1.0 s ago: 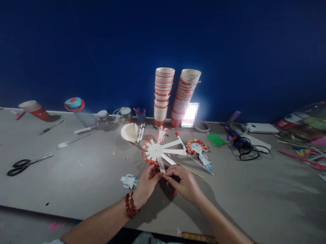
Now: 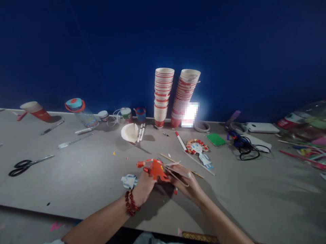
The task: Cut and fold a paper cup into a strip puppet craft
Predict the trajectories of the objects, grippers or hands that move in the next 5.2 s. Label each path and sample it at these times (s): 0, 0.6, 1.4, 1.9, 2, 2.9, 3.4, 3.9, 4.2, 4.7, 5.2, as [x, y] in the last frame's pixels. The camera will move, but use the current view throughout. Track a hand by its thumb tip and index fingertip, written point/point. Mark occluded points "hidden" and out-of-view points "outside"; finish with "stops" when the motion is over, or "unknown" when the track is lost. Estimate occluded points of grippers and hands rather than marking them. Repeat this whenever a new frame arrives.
red and white paper cup puppet with radial strips: [158, 169] [159, 151] [162, 152] [163, 160] [162, 158] [160, 156] [164, 154] [165, 155] [165, 156] [165, 158] [163, 160]
left hand: [166, 171]/[165, 168] [167, 170]/[164, 170] [165, 170]/[164, 170] [166, 170]/[165, 173] [166, 169]/[165, 174] [167, 168]/[166, 174] [167, 169]/[167, 172] [165, 166]/[167, 176] [165, 167]/[166, 175] [165, 169]/[167, 178] [167, 170]/[168, 179]

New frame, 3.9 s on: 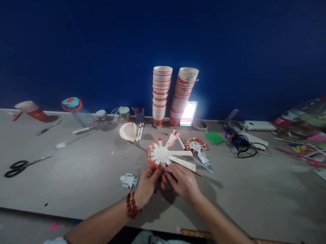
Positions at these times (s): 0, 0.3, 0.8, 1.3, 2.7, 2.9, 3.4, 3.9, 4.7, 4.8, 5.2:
red and white paper cup puppet with radial strips: [164, 154] [163, 155] [164, 157] [162, 158] [161, 159] [161, 158] [166, 165] [175, 163] [176, 160] [177, 159] [174, 154]
left hand: [164, 164]/[165, 175] [163, 166]/[165, 174] [164, 168]/[166, 177] [166, 169]/[167, 178] [163, 169]/[165, 177] [161, 168]/[162, 174] [158, 173]/[159, 179] [155, 165]/[161, 173] [165, 172]/[165, 171] [168, 173]/[167, 174] [166, 169]/[167, 176]
right hand: [168, 173]/[163, 174] [169, 172]/[164, 173] [170, 173]/[165, 173] [170, 172]/[167, 173] [168, 175]/[163, 175] [177, 181]/[173, 179] [188, 171]/[173, 174] [177, 163]/[174, 164] [178, 161]/[175, 161] [179, 160]/[177, 161] [178, 159]/[175, 159]

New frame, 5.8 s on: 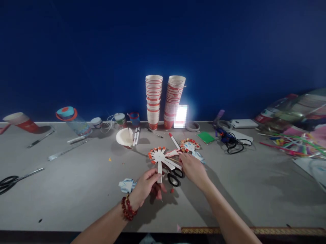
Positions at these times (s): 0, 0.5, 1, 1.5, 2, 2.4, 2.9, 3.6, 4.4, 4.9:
thin wooden stick: hidden [174, 180] [171, 179] [192, 176] [194, 178] [196, 180] [193, 179] [192, 175] [191, 175] [192, 172]
left hand: [163, 172]/[163, 176] [161, 173]/[161, 176] [162, 174]/[162, 175] [163, 177]/[163, 176] [163, 178]/[163, 176] [163, 178]/[166, 172] [164, 178]/[166, 170] [166, 179]/[165, 177] [164, 176]/[163, 177] [164, 175]/[164, 174]
right hand: [182, 161]/[181, 163] [182, 183]/[171, 182] [180, 181]/[171, 180] [166, 181]/[162, 180] [166, 182]/[161, 183] [166, 181]/[162, 181] [165, 180]/[163, 183] [165, 179]/[163, 182] [165, 178]/[164, 181] [167, 180]/[163, 182]

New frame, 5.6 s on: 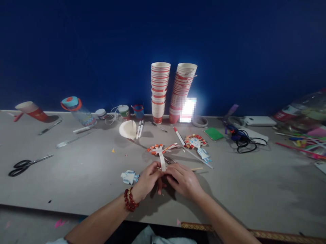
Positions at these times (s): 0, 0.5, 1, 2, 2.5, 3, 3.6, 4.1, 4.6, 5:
red and white paper cup puppet with radial strips: [159, 150] [159, 152] [159, 153] [160, 153] [160, 153] [161, 154] [161, 156] [161, 156] [161, 158] [162, 159]
thin wooden stick: [194, 169] [197, 169] [197, 168] [197, 167] [197, 169] [200, 170] stops
left hand: [167, 170]/[166, 170] [167, 174]/[162, 177] [167, 171]/[162, 176] [167, 171]/[164, 180] [166, 170]/[163, 176] [167, 169]/[164, 178] stops

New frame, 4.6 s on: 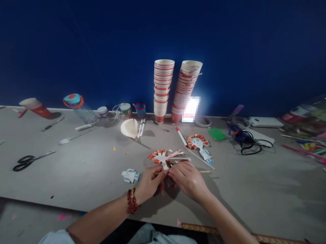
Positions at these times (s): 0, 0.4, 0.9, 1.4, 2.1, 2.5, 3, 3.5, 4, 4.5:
thin wooden stick: [203, 171] [203, 170] [204, 172] [204, 173] [203, 175] [206, 176] [202, 174] [177, 175] [198, 175] [192, 155]
left hand: [169, 170]/[167, 180] [169, 169]/[166, 178] [168, 170]/[167, 183] [169, 170]/[167, 183] [169, 169]/[168, 178] [164, 161]/[166, 168] [162, 162]/[166, 168] [164, 167]/[164, 167] [163, 171]/[165, 168] [167, 177]/[168, 174]
right hand: [170, 172]/[171, 177] [171, 173]/[171, 178] [172, 173]/[172, 179] [173, 173]/[170, 174] [174, 174]/[167, 168] [175, 173]/[170, 171] [193, 171]/[191, 165] [175, 177]/[172, 174] [185, 159]/[182, 168] [175, 161]/[177, 167]

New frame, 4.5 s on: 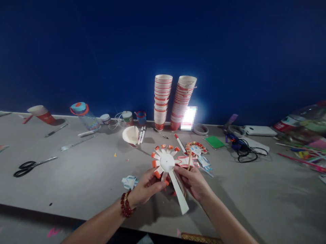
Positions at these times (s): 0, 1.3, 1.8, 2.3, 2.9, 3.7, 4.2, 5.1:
red and white paper cup puppet with radial strips: [168, 163] [172, 161] [171, 160] [166, 161] [164, 160] [164, 159] [163, 159] [160, 160]
thin wooden stick: [190, 161] [196, 164] [193, 164] [199, 199] [173, 187] [206, 179] [205, 181] [204, 181]
left hand: [166, 182]/[168, 180] [164, 175]/[167, 180] [172, 182]/[170, 183] [168, 174]/[165, 179] [168, 176]/[165, 180] [171, 182]/[167, 179] stops
right hand: [174, 167]/[176, 173] [179, 165]/[189, 179] [177, 163]/[187, 175] [189, 170]/[187, 172] [175, 189]/[174, 192] [171, 187]/[172, 189] [170, 186]/[171, 189] [170, 184]/[171, 187]

